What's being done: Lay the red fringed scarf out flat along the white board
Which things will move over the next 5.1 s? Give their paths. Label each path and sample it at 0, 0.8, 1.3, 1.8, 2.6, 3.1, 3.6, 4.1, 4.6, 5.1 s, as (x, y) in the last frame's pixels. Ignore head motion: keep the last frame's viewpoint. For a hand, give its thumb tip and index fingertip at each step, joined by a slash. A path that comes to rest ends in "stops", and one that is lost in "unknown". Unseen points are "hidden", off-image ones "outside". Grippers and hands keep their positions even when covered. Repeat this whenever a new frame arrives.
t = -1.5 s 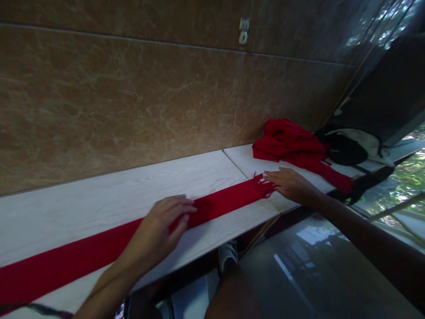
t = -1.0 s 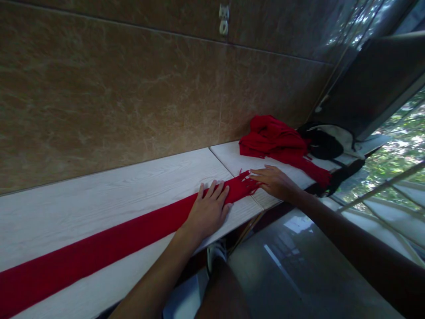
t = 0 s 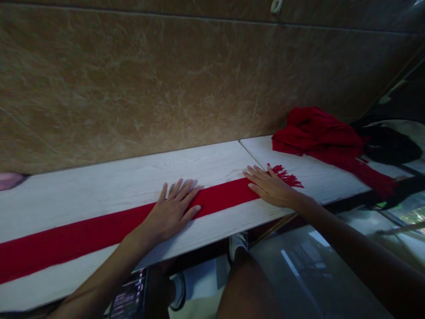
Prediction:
red fringed scarf: (106, 229) (93, 234) (121, 226) (130, 224) (142, 221) (134, 224) (133, 222) (137, 221) (129, 223) (132, 219)
left hand: (200, 206)/(200, 188) (189, 213)/(190, 192) (141, 230)/(147, 205) (41, 251)/(62, 230) (103, 247)/(114, 218) (75, 249)/(91, 239) (118, 232)/(135, 206) (92, 241)/(124, 214) (110, 252)/(125, 245) (143, 239)/(143, 229)
right hand: (251, 185)/(241, 175) (232, 186)/(224, 174) (216, 201)/(207, 187) (218, 200)/(208, 186) (223, 202)/(214, 186) (206, 203)/(200, 186) (136, 238)/(131, 212) (150, 222)/(136, 209) (145, 223)/(132, 210) (141, 223)/(133, 208)

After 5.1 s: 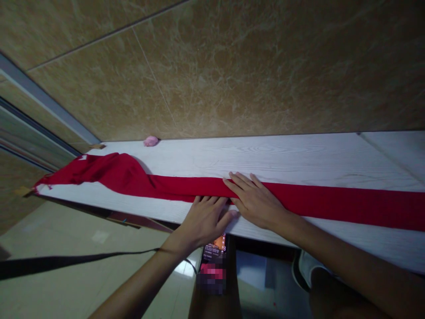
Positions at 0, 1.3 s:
left hand: (234, 211)/(228, 202) (146, 187)/(157, 183)
right hand: (230, 196)/(222, 181) (243, 200)/(232, 183)

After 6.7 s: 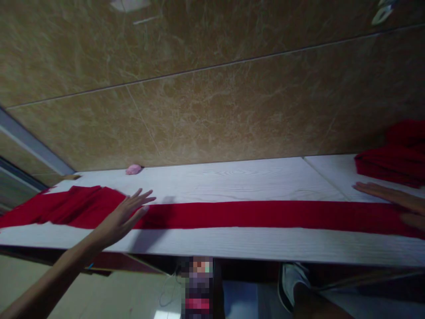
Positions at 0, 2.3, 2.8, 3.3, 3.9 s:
red fringed scarf: (222, 214) (257, 210) (254, 209) (249, 214) (241, 211)
left hand: (148, 209)/(157, 201) (299, 217)/(280, 194) (156, 196)/(154, 190) (122, 220)/(131, 203) (141, 199)/(159, 189)

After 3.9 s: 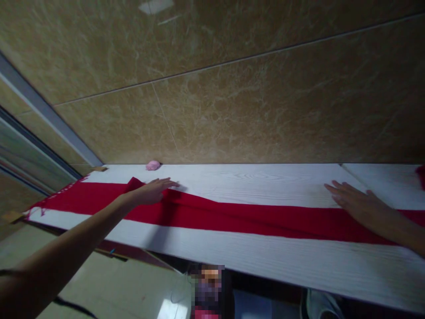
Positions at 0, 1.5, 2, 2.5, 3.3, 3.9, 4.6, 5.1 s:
red fringed scarf: (259, 219) (263, 223) (263, 221) (264, 222) (263, 224) (268, 225) (264, 223) (264, 223)
left hand: (158, 195)/(175, 187) (135, 219)/(131, 223) (146, 219)/(152, 212) (205, 225)/(222, 214) (209, 233)/(229, 226) (269, 228)/(270, 208) (268, 230)/(262, 206) (209, 220)/(211, 203)
right hand: (334, 199)/(322, 189) (334, 201)/(322, 191) (332, 201)/(323, 191) (331, 201)/(320, 191) (331, 202)/(321, 191) (301, 221)/(290, 201) (267, 225)/(260, 204) (269, 229)/(261, 209)

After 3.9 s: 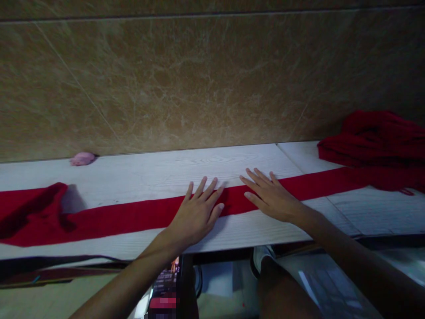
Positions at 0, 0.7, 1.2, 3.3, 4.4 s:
red fringed scarf: (219, 203) (217, 202) (217, 202) (249, 188) (245, 191)
left hand: (218, 206)/(221, 188) (218, 207)/(216, 187) (161, 212)/(165, 193) (131, 197)/(145, 187) (105, 215)/(93, 214)
right hand: (245, 194)/(239, 179) (218, 203)/(214, 185) (220, 207)/(215, 190) (292, 172)/(284, 165) (262, 178)/(258, 170)

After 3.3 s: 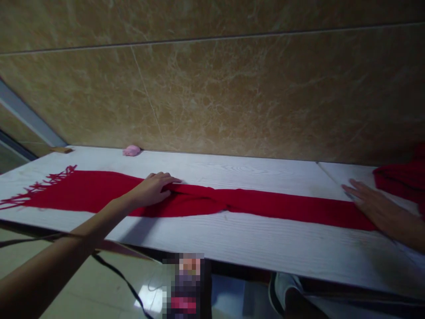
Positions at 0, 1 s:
left hand: (168, 191)/(179, 184) (147, 203)/(137, 199)
right hand: (341, 199)/(326, 189) (300, 198)/(293, 188)

